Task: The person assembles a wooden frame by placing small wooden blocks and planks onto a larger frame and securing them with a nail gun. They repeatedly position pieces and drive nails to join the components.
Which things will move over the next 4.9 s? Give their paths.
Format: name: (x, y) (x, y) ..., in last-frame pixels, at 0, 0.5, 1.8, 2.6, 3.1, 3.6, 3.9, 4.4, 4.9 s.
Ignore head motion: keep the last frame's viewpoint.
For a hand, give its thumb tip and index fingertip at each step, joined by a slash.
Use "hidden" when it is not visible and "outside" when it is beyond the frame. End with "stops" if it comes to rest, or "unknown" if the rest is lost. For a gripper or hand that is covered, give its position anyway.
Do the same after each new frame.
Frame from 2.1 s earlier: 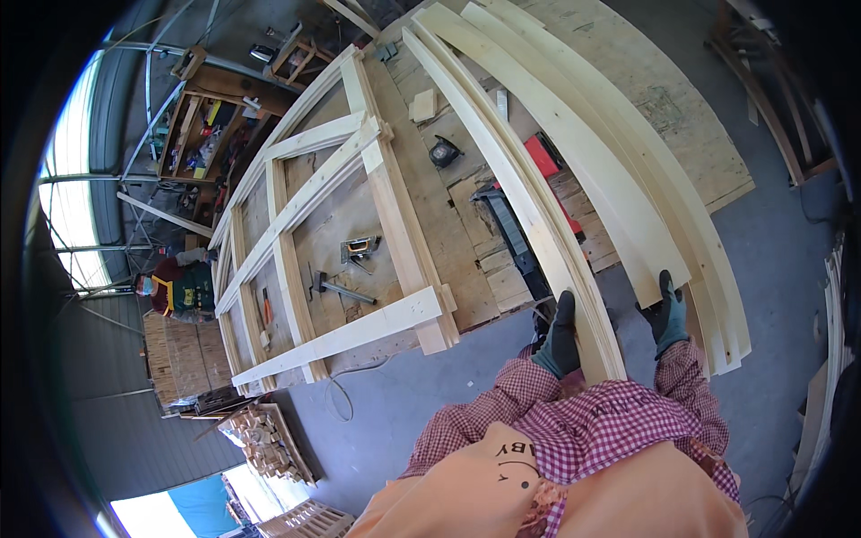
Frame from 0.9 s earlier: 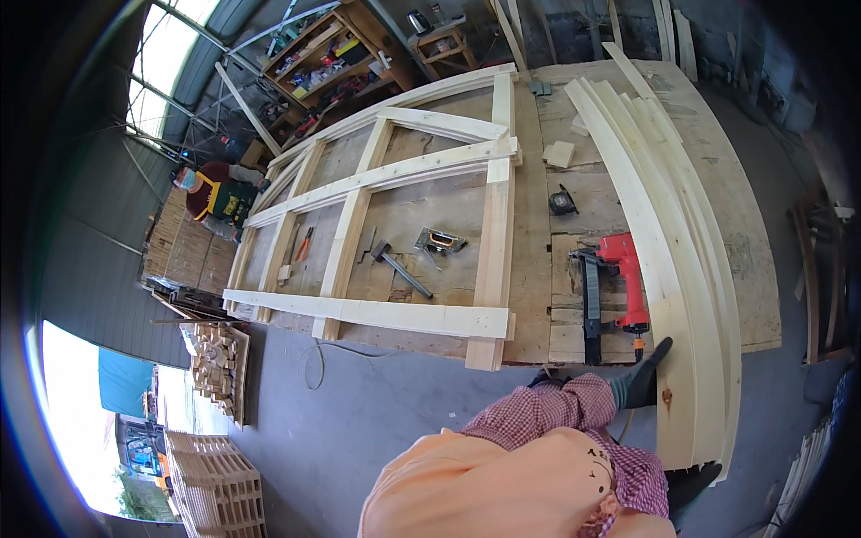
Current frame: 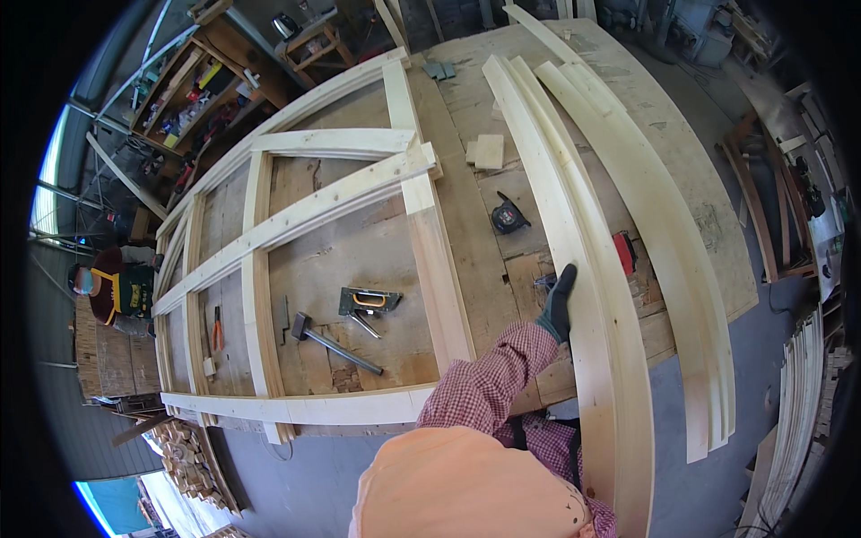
long pale wooden plank with a brown knot: (568, 256) (500, 285) (249, 287) (246, 281) (249, 300) (241, 299) (170, 388) (234, 302) (258, 288)
long pale wooden plank: hidden hidden (273, 275) (284, 254) (291, 264) (284, 259) (290, 250) (298, 246) (292, 254)
left hand: (571, 270)/(591, 272) (528, 369)/(557, 360) (326, 417)/(290, 400) (337, 423)/(306, 407) (336, 430)/(306, 407) (326, 435)/(300, 406) (153, 381)/(123, 375) (298, 420)/(277, 401) (331, 423)/(337, 418)
right hand: (660, 481)/(668, 479) (633, 485)/(644, 480) (386, 428)/(384, 408) (388, 409)/(384, 362) (391, 403)/(386, 357) (389, 404)/(384, 357) (399, 400)/(397, 352) (401, 396)/(403, 345) (397, 400)/(393, 355)

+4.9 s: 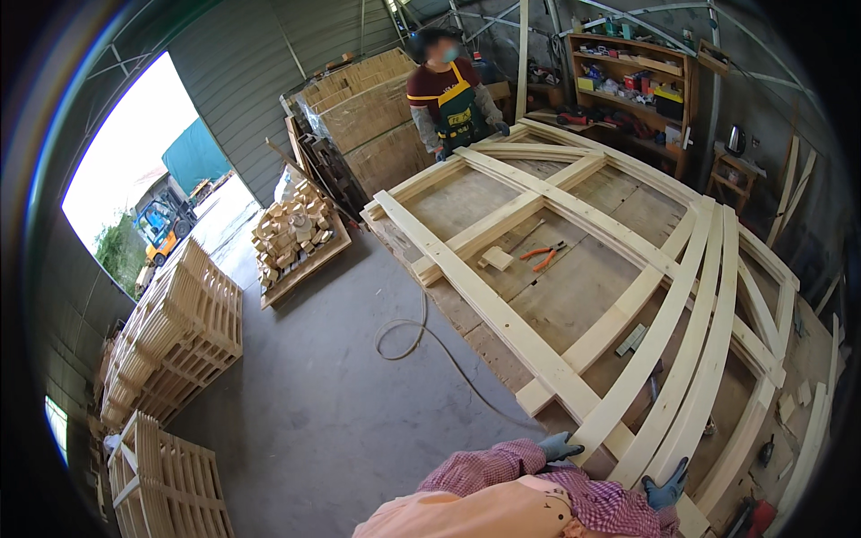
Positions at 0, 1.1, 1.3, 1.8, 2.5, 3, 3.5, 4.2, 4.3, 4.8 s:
long pale wooden plank with a brown knot: (669, 309) (631, 294) (624, 297) (618, 297) (631, 300) (622, 299) (632, 292) (635, 287) (638, 285) (649, 287)
long pale wooden plank: (722, 336) (714, 368) stops
left hand: (582, 445)/(572, 442) (496, 382)/(501, 382) (489, 387)/(493, 390) (491, 402)/(507, 408) (538, 410)/(534, 420) (518, 412)/(514, 423) (531, 402)/(515, 400) (530, 412)/(516, 384) (533, 409)/(519, 381) (564, 415)/(557, 372)

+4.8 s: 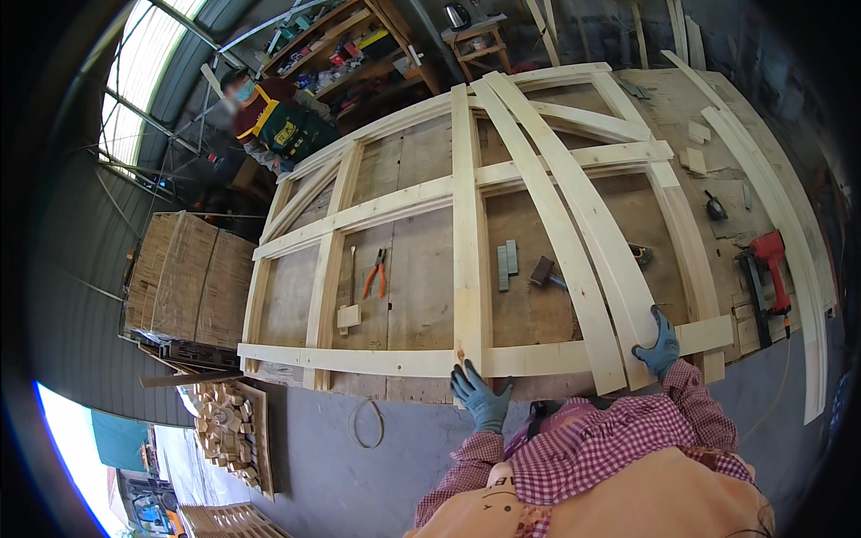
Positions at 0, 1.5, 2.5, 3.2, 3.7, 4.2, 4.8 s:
long pale wooden plank: (558, 225) (558, 225) (550, 226) (489, 232) (482, 226) (488, 227) (503, 228)
long pale wooden plank: hidden (594, 231) (582, 221) (579, 214) (575, 214) (587, 208) (241, 272)
long pale wooden plank: (595, 218) (669, 207) (674, 194) stops
left hand: (510, 383)/(468, 364) (553, 405)/(547, 393) (602, 377)/(602, 375) (471, 385)/(478, 377) (466, 379)/(475, 373) (477, 379)/(488, 377) (523, 382)/(527, 378)
right hand: (635, 350)/(655, 308) (686, 369)/(705, 347) (630, 371)/(649, 345) (613, 368)/(632, 327) (617, 372)/(635, 331) (629, 359)/(652, 304) (522, 309)/(515, 315)

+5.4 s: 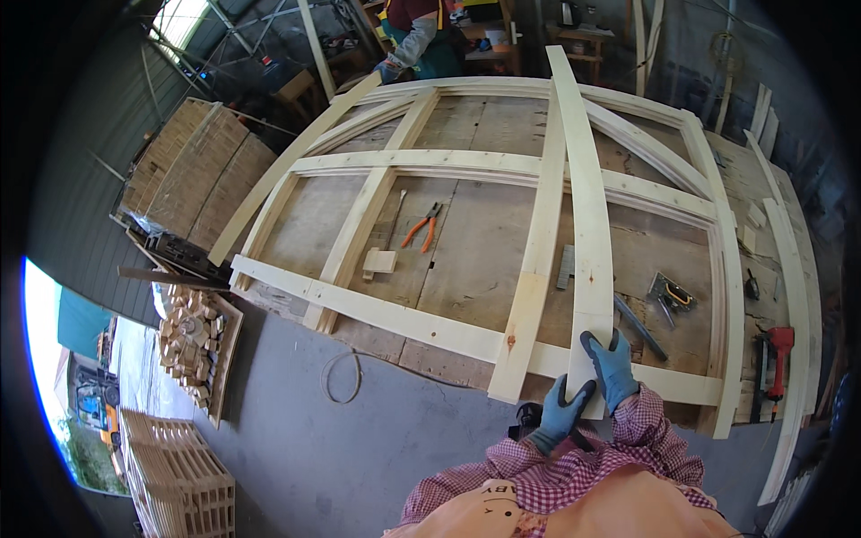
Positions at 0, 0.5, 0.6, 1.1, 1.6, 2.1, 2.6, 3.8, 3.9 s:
long pale wooden plank: (591, 215) (447, 209) (418, 204) (342, 202) (340, 219) (336, 233) (351, 201) (438, 232) (438, 232)
left hand: (588, 389)/(583, 376) (480, 356)/(476, 348) (443, 335)/(442, 330) (317, 325)/(318, 322) (329, 321)/(328, 324) (335, 331)/(313, 325) (331, 334)/(313, 326) (519, 431)/(529, 392) (529, 438)/(542, 401)
right hand: (587, 334)/(592, 333) (468, 308)/(473, 307) (434, 291)/(439, 291) (402, 312)/(414, 307) (465, 357)/(475, 315) (463, 356)/(473, 315) (452, 357)/(468, 318) outside outside

